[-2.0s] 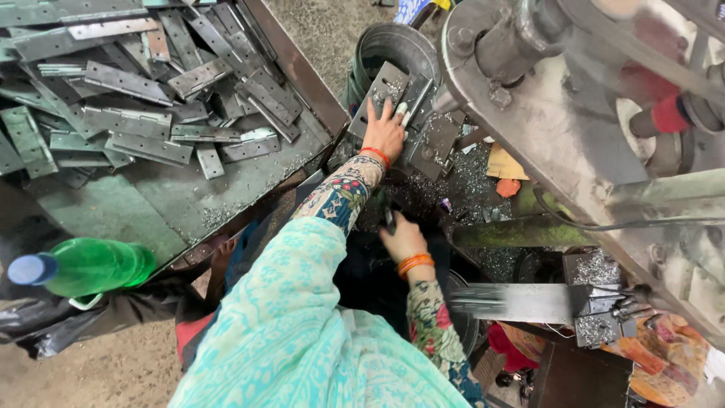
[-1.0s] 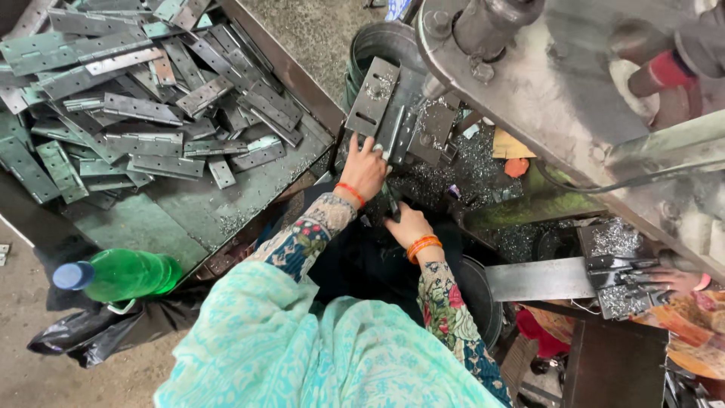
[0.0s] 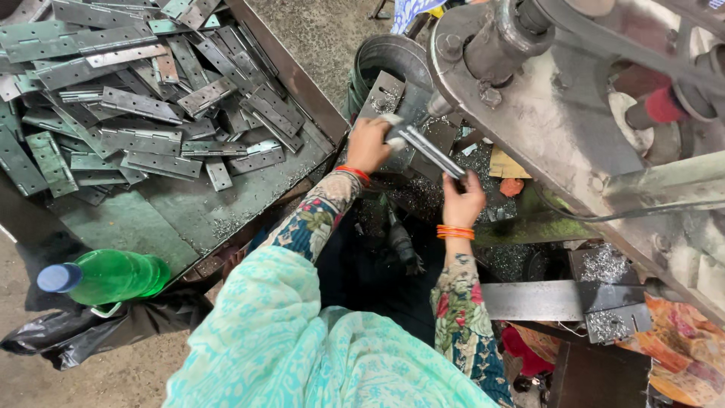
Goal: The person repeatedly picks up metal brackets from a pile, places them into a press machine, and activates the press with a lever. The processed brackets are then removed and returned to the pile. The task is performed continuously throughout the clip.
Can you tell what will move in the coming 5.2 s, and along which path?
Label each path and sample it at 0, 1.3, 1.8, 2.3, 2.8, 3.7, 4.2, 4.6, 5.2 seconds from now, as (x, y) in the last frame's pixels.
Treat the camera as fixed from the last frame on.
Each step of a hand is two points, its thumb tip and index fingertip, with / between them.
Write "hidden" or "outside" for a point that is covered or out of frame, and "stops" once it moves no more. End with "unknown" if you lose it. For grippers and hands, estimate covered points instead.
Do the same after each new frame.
dark metal press lever: (399, 236) (391, 227) (391, 231) (379, 236) (390, 224) (382, 222) (385, 221) stops
steel hinge bracket: (428, 152) (404, 133) (409, 127) (409, 111) (411, 113) stops
steel hinge bracket: (214, 148) (214, 148) (214, 148) (214, 148) (214, 148) (214, 148) (228, 159) (257, 177) (262, 183)
left hand: (394, 143)/(390, 130) (390, 159)/(389, 153) (400, 150)/(397, 141) (398, 144)/(399, 140) (404, 140)/(398, 133) (252, 168)/(246, 156) (250, 179)/(251, 161) (256, 186)/(256, 170) (257, 196)/(256, 176)
right hand: (442, 176)/(453, 169) (383, 244)/(396, 226) (382, 243)/(397, 227) (372, 251)/(389, 233) (384, 237)/(398, 219) stops

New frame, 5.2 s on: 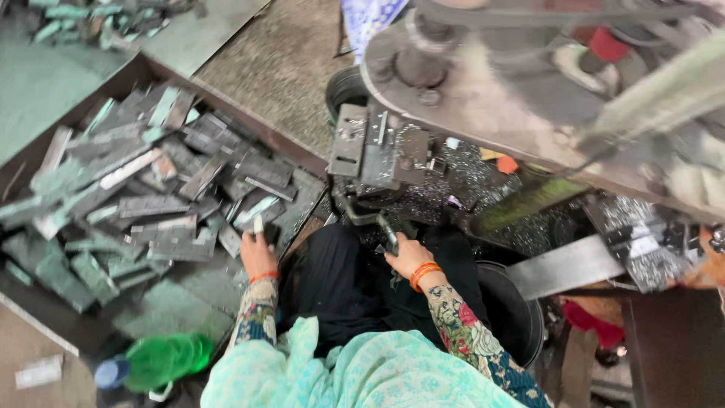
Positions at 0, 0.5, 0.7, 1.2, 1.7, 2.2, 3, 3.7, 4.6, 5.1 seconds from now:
dark metal press lever: (387, 235) (382, 224) (378, 223) (378, 225) (393, 231) (395, 231) (400, 229) (399, 236) (398, 252) (402, 230)
steel hinge bracket: (265, 233) (265, 234) (260, 244) (258, 197) (390, 174) (392, 150) (392, 148) (394, 142) (398, 141) (396, 135)
left hand: (267, 245)/(261, 228) (266, 246)/(252, 231) (259, 248)/(237, 237) (248, 204)/(236, 187) (376, 207)/(375, 181) (375, 184)/(380, 175) (382, 178)/(379, 176) (385, 172)/(382, 169) (388, 171)/(388, 164) (390, 156)/(389, 147)
right hand: (387, 255)/(399, 233) (380, 250)/(392, 237) (379, 248)/(390, 236) (377, 251)/(388, 239) (390, 259)/(402, 243) (393, 260)/(407, 238) (399, 258)/(410, 239) (398, 267)/(409, 243) (393, 275)/(404, 254) (401, 258)/(413, 231)

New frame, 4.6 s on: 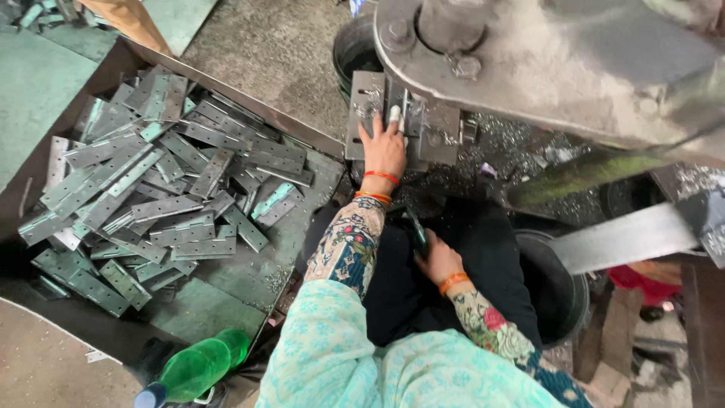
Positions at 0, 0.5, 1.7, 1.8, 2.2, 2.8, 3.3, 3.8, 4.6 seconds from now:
dark metal press lever: (417, 232) (417, 211) (417, 211) (415, 221) (416, 207) (415, 206) (416, 205) (429, 218) (429, 218)
steel hinge bracket: (400, 110) (398, 104) (396, 89) (396, 90) (397, 94) (393, 103) (397, 141) (407, 138) (397, 128)
left hand: (395, 144)/(394, 135) (394, 127)/(393, 115) (395, 108)/(394, 104) (395, 107)/(395, 98) (395, 111)/(392, 104) (394, 131)/(386, 121) (390, 169)/(386, 158) (389, 138)/(383, 127) (400, 169)/(391, 145)
right hand: (413, 257)/(424, 232) (419, 241)/(430, 209) (419, 246)/(430, 212) (415, 246)/(427, 215) (419, 242)/(429, 213) (417, 234)/(428, 208) (416, 230)/(427, 204) (432, 168)/(440, 144) (414, 192)/(416, 156)

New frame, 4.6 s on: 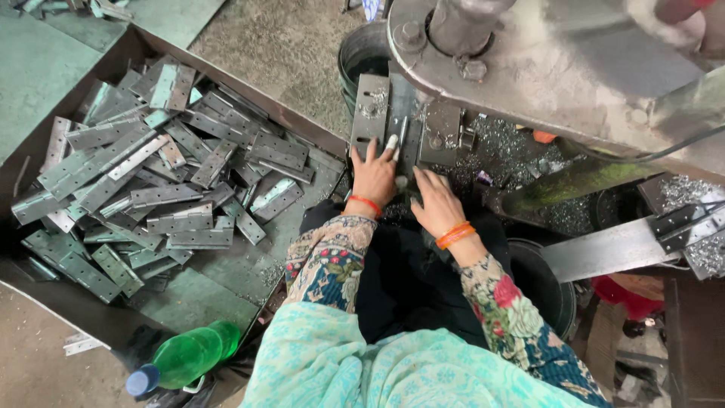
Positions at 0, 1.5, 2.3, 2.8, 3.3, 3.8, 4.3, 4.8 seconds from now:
dark metal press lever: (424, 227) (415, 215) (417, 219) (426, 229) (416, 220) stops
steel hinge bracket: (401, 141) (406, 119) (408, 116) (386, 104) stops
steel hinge bracket: (276, 198) (276, 198) (276, 198) (276, 198) (282, 200) (284, 199) (295, 215) (312, 144)
left hand: (401, 180)/(394, 156) (400, 143)/(400, 137) (401, 140)/(398, 131) (379, 149)/(372, 137) (284, 201)/(281, 198) (284, 198)/(281, 190) (302, 223)/(281, 200) (322, 156)/(309, 137)
right hand: (414, 202)/(417, 167) (416, 237)/(428, 215) (419, 250)/(429, 222) (424, 248)/(431, 227) (416, 236)/(425, 213) (416, 235)/(424, 211) (414, 235)/(422, 209) (411, 240)/(419, 213)

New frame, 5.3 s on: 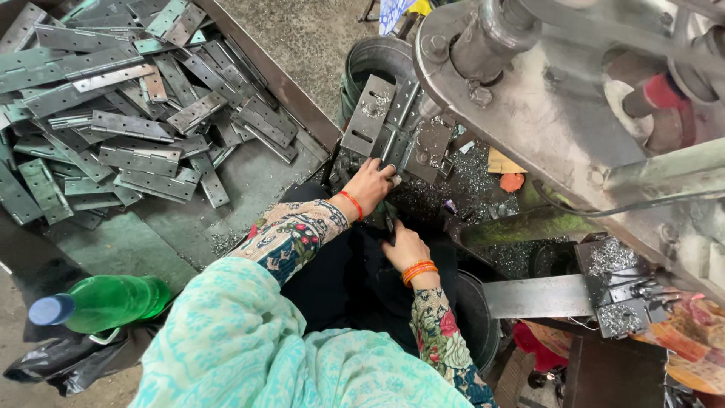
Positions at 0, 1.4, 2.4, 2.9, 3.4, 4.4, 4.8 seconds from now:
dark metal press lever: (389, 220) (389, 217) (386, 232) (382, 239) (392, 219) (386, 227) (389, 225)
steel hinge bracket: (391, 151) (394, 134) (400, 121) (402, 121) (401, 114) (387, 152) (390, 151)
left hand: (379, 191)/(386, 185) (386, 158)/(383, 151) (392, 150)/(391, 145) (393, 153)/(392, 147) (394, 150)/(391, 140) (376, 185)/(371, 178) (380, 175)/(376, 166)

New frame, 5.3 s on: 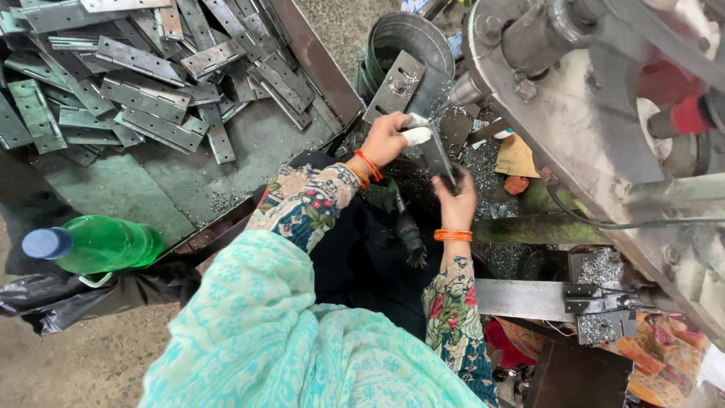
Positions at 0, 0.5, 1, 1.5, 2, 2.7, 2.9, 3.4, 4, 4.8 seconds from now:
dark metal press lever: (406, 227) (406, 227) (384, 222) (397, 210) (397, 212) (403, 205) (401, 212) (400, 212) (383, 221) (392, 203)
steel hinge bracket: (434, 154) (411, 130) (416, 126) (418, 113) (425, 104) (429, 103) (434, 104) (435, 95) (431, 88) (424, 89)
left hand: (422, 136)/(421, 124) (401, 162)/(398, 141) (400, 152)/(400, 142) (404, 137)/(402, 132) (408, 132)/(407, 128) (408, 136)/(409, 131) (413, 139)/(413, 135) (415, 135)/(412, 130) (423, 127)/(423, 105) (236, 159)/(225, 137)
right hand: (437, 178)/(452, 166) (402, 177)/(409, 151) (370, 240)/(393, 217) (389, 224)/(405, 205) (388, 225)/(404, 208) (394, 218)/(410, 201) (391, 228)/(407, 208) (391, 225)/(405, 207) (374, 236)/(390, 219) (386, 219)/(400, 202)

